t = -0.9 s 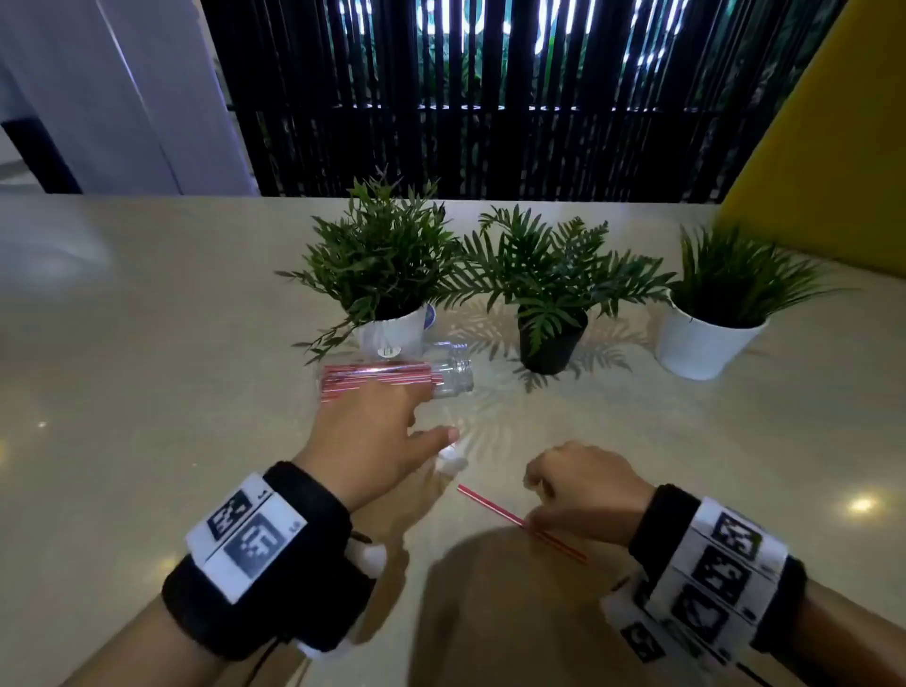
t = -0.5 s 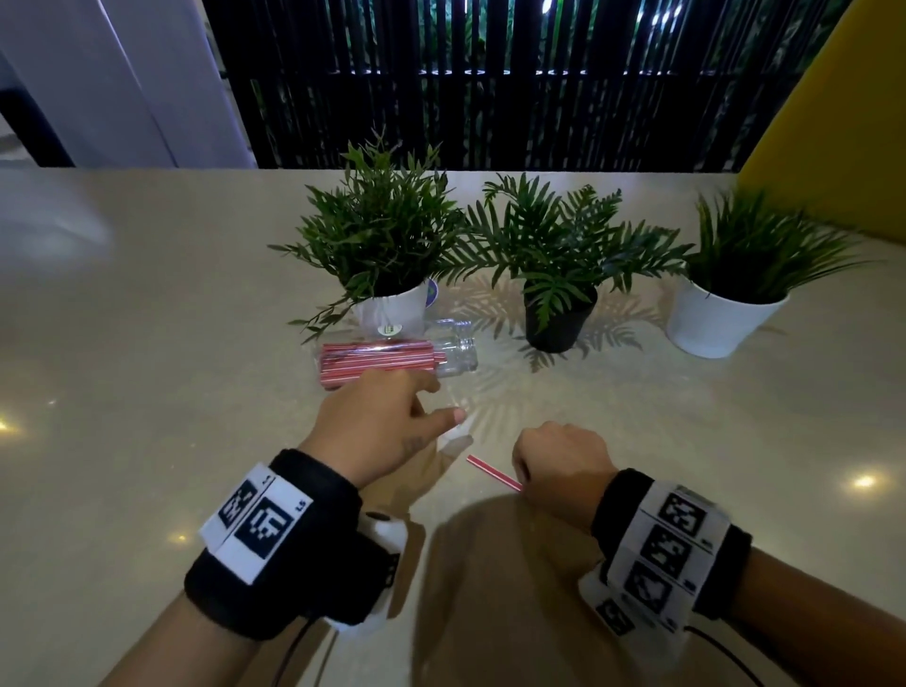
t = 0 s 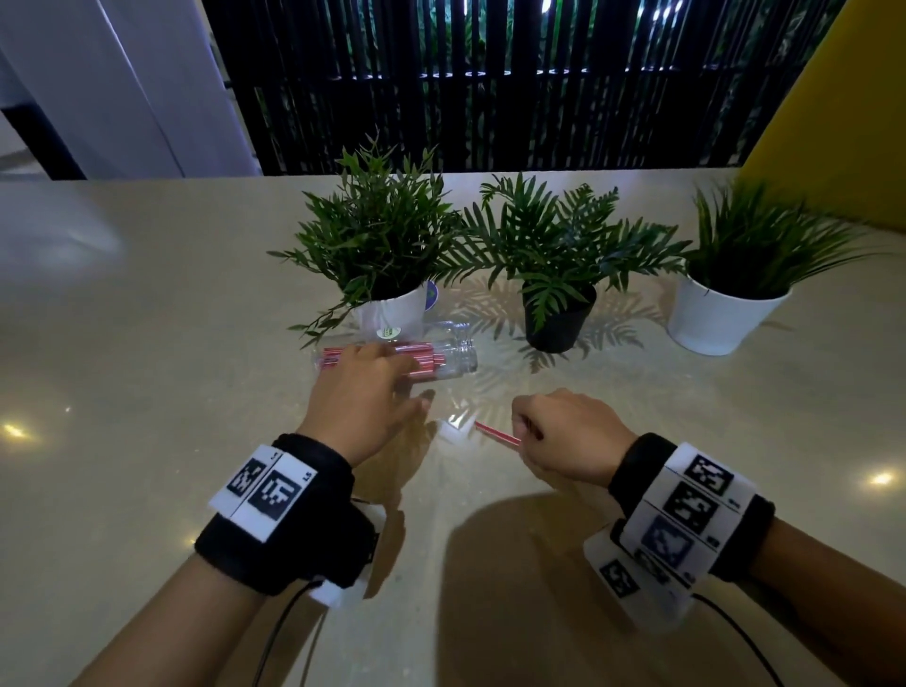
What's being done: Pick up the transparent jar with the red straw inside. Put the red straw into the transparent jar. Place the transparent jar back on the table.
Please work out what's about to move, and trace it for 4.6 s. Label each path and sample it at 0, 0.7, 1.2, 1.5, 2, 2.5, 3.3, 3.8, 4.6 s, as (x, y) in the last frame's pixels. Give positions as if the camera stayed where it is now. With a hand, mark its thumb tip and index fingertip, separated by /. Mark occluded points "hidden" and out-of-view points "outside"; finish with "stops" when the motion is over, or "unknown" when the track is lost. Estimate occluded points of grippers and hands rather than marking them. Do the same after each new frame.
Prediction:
transparent jar of red straws: (398, 358) (398, 358) (402, 361) (441, 353) (479, 352) (482, 357) (494, 346) (505, 347) (471, 317)
red straw with white stripe: (520, 443) (527, 421) (529, 410) (526, 327) (547, 141) (474, 260) hidden hidden hidden
left hand: (428, 397)/(423, 366) (398, 383)/(400, 324) (409, 395)/(413, 324) (453, 389)/(428, 315) (502, 384)/(481, 295) (524, 378)/(487, 296) (536, 377)/(471, 285) (494, 366)/(481, 295) (472, 330)/(443, 269)
right hand: (528, 427)/(523, 435) (536, 407)/(521, 420) (552, 398)/(534, 407) (536, 326)/(527, 337) (543, 139)/(551, 144) (475, 232)/(468, 248) (519, 353)/(524, 277) (511, 362)/(508, 299) (475, 330)/(494, 289)

